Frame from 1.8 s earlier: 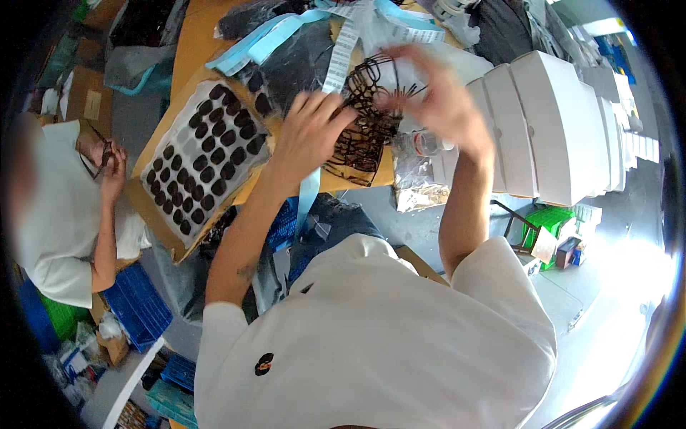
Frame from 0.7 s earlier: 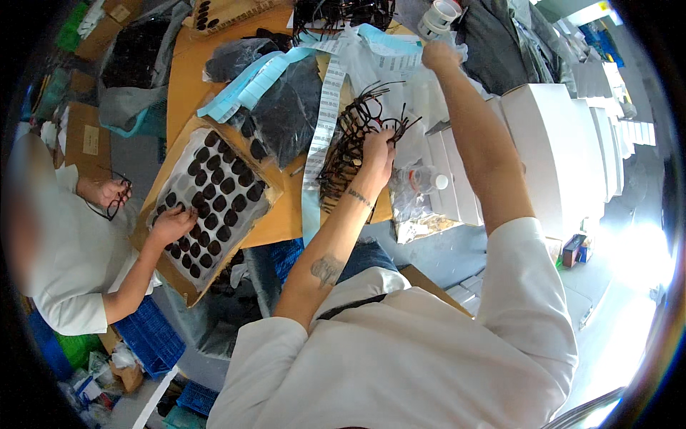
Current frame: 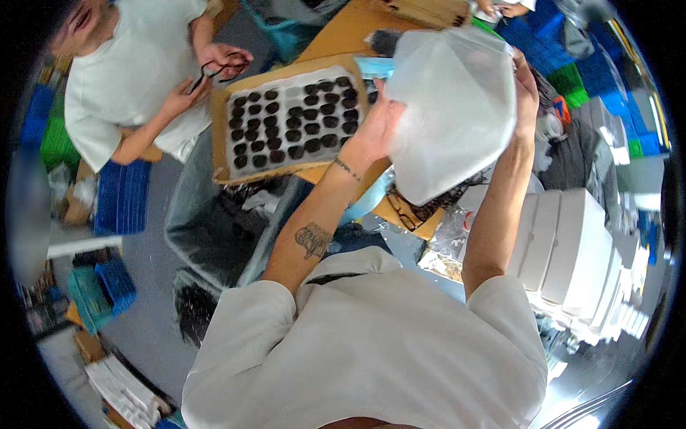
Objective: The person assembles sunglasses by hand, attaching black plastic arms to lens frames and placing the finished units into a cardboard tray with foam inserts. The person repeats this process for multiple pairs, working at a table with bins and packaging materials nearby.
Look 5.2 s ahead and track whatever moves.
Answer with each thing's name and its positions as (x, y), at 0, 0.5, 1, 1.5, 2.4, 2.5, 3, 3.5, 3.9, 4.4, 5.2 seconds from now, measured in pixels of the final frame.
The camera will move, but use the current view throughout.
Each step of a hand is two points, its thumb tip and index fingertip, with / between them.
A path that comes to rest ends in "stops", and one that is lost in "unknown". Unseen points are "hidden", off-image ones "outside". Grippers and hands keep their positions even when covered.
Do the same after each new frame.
bunch of empty dark eyeglass frames: (429, 202) (429, 202) (429, 202) (429, 202) (429, 202) (429, 202) (429, 202) (430, 183) (428, 178) (436, 186) (400, 218)
translucent white foam sheet: (450, 109) (314, 105) (286, 112) (289, 127) (293, 130) (291, 130) (290, 122) stops
left hand: (388, 80)/(425, 87) (251, 141)/(255, 138) (236, 158)/(236, 142) (248, 169)/(238, 149) (280, 141)/(253, 124) (278, 138)/(250, 125) (272, 139)/(247, 127) (393, 207)/(391, 213) (414, 189)/(410, 191) (426, 195)/(428, 190) (388, 234)/(387, 215)
right hand: (508, 61)/(498, 48) (390, 71)/(396, 70) (348, 104)/(345, 99) (347, 115)/(342, 100) (326, 118)/(326, 95) (317, 127)/(317, 101) (310, 125)/(315, 99) (456, 159)/(468, 163) (439, 174)/(449, 168) (433, 187)/(439, 173) (401, 234)/(402, 211)

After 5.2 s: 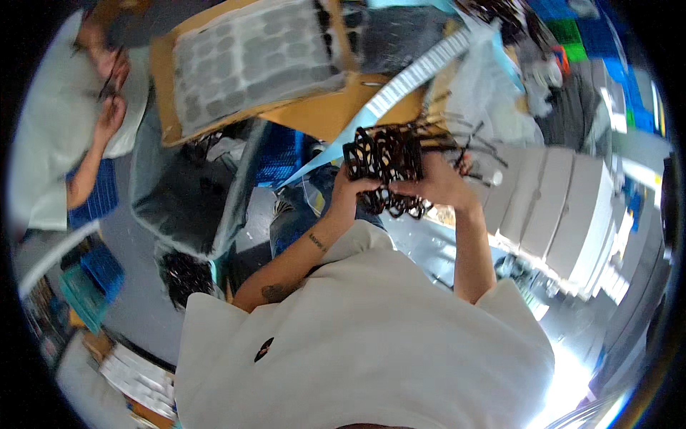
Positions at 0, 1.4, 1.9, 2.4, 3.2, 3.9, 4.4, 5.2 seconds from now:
bunch of empty dark eyeglass frames: (390, 163) (196, 279) hidden hidden hidden hidden hidden hidden
dark tortoiseshell sunglasses: hidden hidden hidden hidden (186, 206) (232, 224) (265, 154) (224, 135)
left hand: (377, 183)/(374, 160) (199, 284)/(204, 288) (163, 318)/(161, 312) (142, 341)/(140, 334) (142, 300)/(122, 284) (204, 234)/(212, 216) (275, 162)/(275, 146) (216, 137)/(233, 137)
right hand: (395, 187)/(395, 157) (182, 286)/(175, 285) (183, 270)/(177, 266) (189, 166)/(180, 161) (184, 207)/(178, 204) (250, 217)/(249, 210) (267, 167)/(260, 158) (308, 10)/(312, 3)

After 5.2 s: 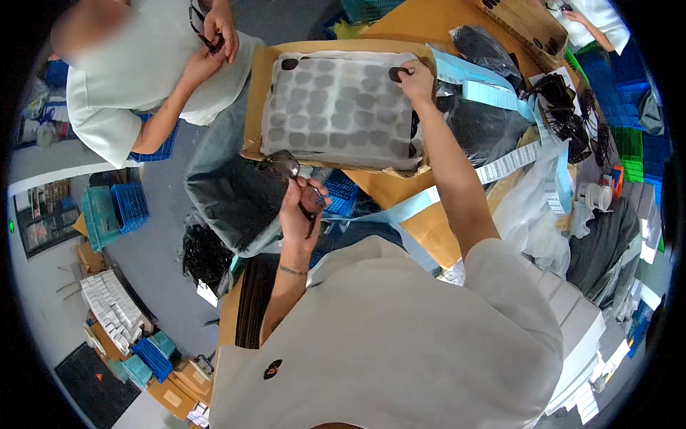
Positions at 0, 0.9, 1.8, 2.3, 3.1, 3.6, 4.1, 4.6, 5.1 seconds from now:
dark tortoiseshell sunglasses: (296, 182) (306, 184) (331, 193) (260, 213) (274, 246) (396, 238) (447, 228) stops
dark tortoiseshell sunglasses: hidden hidden hidden hidden hidden hidden (273, 159) (267, 162) (241, 266)
dark sunglass lens: hidden hidden hidden (337, 163) (275, 140) stops
left hand: (289, 181)/(303, 187) (297, 182)/(315, 189) (332, 204)/(344, 198) (258, 200)/(269, 203) (256, 239)/(278, 235) (385, 265)/(388, 243) (276, 164)/(275, 162) (261, 159)/(257, 165) (245, 270)/(246, 278)
right hand: (399, 73)/(404, 66) (388, 74)/(397, 67) (337, 214)/(330, 197) (338, 165)/(332, 166) (287, 136)/(293, 133) (383, 248)/(396, 230) (450, 231)/(461, 223) (362, 259)/(360, 254) (291, 216)/(290, 202)

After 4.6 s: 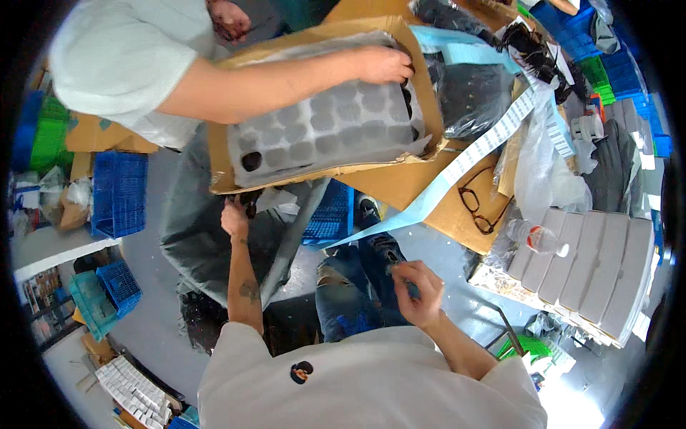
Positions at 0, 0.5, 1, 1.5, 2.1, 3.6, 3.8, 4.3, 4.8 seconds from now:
dark tortoiseshell sunglasses: (244, 201) (251, 332) (275, 269) (321, 206) (274, 221) (336, 201) (262, 220) (262, 292) (364, 205)
dark sunglass lens: hidden hidden hidden hidden (373, 92) (392, 81) stops
dark sunglass lens: hidden hidden hidden hidden hidden hidden (339, 187) (242, 141) (239, 142)
left hand: (237, 199)/(235, 208) (257, 340)/(263, 348) (259, 288)/(249, 256) (325, 227)/(327, 214) (265, 220)/(280, 219) (317, 189)/(338, 182) (245, 216)/(262, 210) (250, 289)/(261, 274) (367, 238)/(361, 218)
right hand: (399, 276)/(398, 271) (296, 251)/(289, 235) (294, 300)/(284, 299) (327, 232)/(315, 214) (377, 104)/(371, 97) (363, 213)/(345, 190) (344, 192)/(328, 177) (251, 140)/(254, 126) (388, 287)/(399, 261)

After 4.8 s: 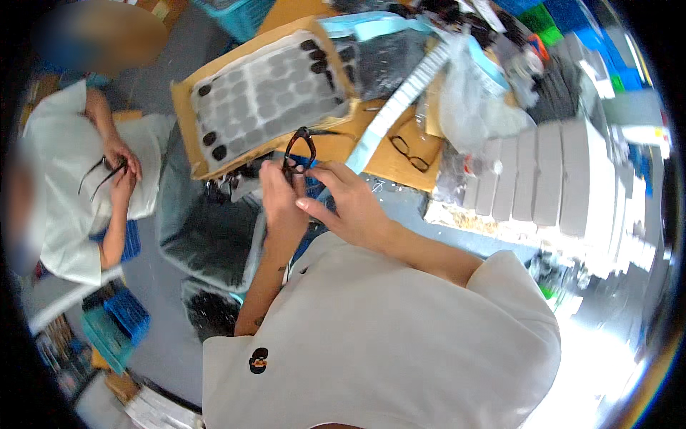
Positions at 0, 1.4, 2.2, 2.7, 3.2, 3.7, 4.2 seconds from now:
dark tortoiseshell sunglasses: (298, 157) (418, 149) (418, 149) (418, 149) (418, 149) hidden hidden
dark tortoiseshell sunglasses: hidden hidden (271, 263) (264, 202) (254, 193) (244, 247) (258, 245)
dark sunglass lens: hidden hidden hidden hidden hidden (238, 119) (209, 127)
left hand: (304, 179)/(296, 165) (216, 118)/(218, 114) (247, 265)/(247, 260) (265, 208)/(269, 189) (237, 203)/(252, 188) (231, 251)/(238, 240) (242, 244)/(252, 238)
right hand: (309, 197)/(315, 180) (372, 205)/(371, 198) (277, 253)/(258, 248) (275, 217)/(258, 208) (295, 206)/(280, 183) (237, 114)/(238, 112) (215, 117)/(214, 111)

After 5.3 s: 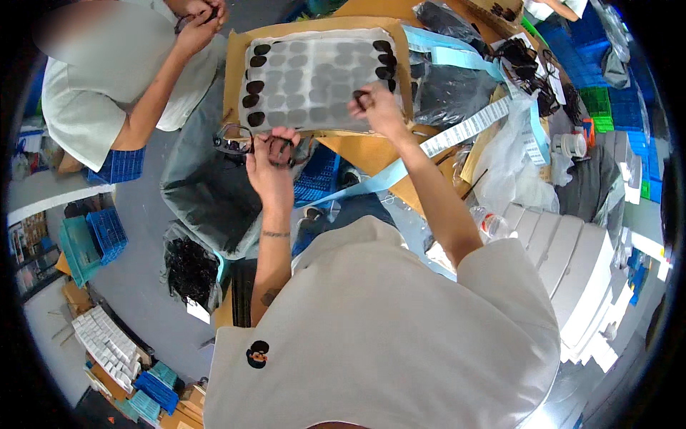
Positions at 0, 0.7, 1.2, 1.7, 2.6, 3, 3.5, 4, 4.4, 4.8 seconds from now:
dark tortoiseshell sunglasses: (257, 146) (352, 213) (447, 174) (449, 180) stops
dark tortoiseshell sunglasses: hidden hidden hidden (262, 131) (219, 246) (245, 285) (311, 173) (222, 176) (273, 203) (298, 199)
dark sunglass lens: (362, 100) (385, 92) stops
dark sunglass lens: hidden hidden hidden hidden hidden hidden hidden (296, 111) (283, 49) (281, 45)
left hand: (261, 138)/(274, 138) (335, 229)/(331, 228) (279, 195)/(272, 181) (267, 144)/(265, 139) (197, 246)/(211, 250) (226, 287)/(232, 272) (303, 184)/(305, 167) (218, 174)/(225, 165) (266, 204)/(275, 196) (296, 169)/(293, 168)
right hand: (357, 101)/(354, 98) (362, 192)/(355, 160) (457, 171)/(461, 162) (426, 214)/(426, 209) (282, 197)/(275, 194) (261, 282)/(255, 285) (306, 189)/(297, 178) (295, 110)/(291, 112) (283, 49)/(287, 43) (313, 117)/(301, 108)

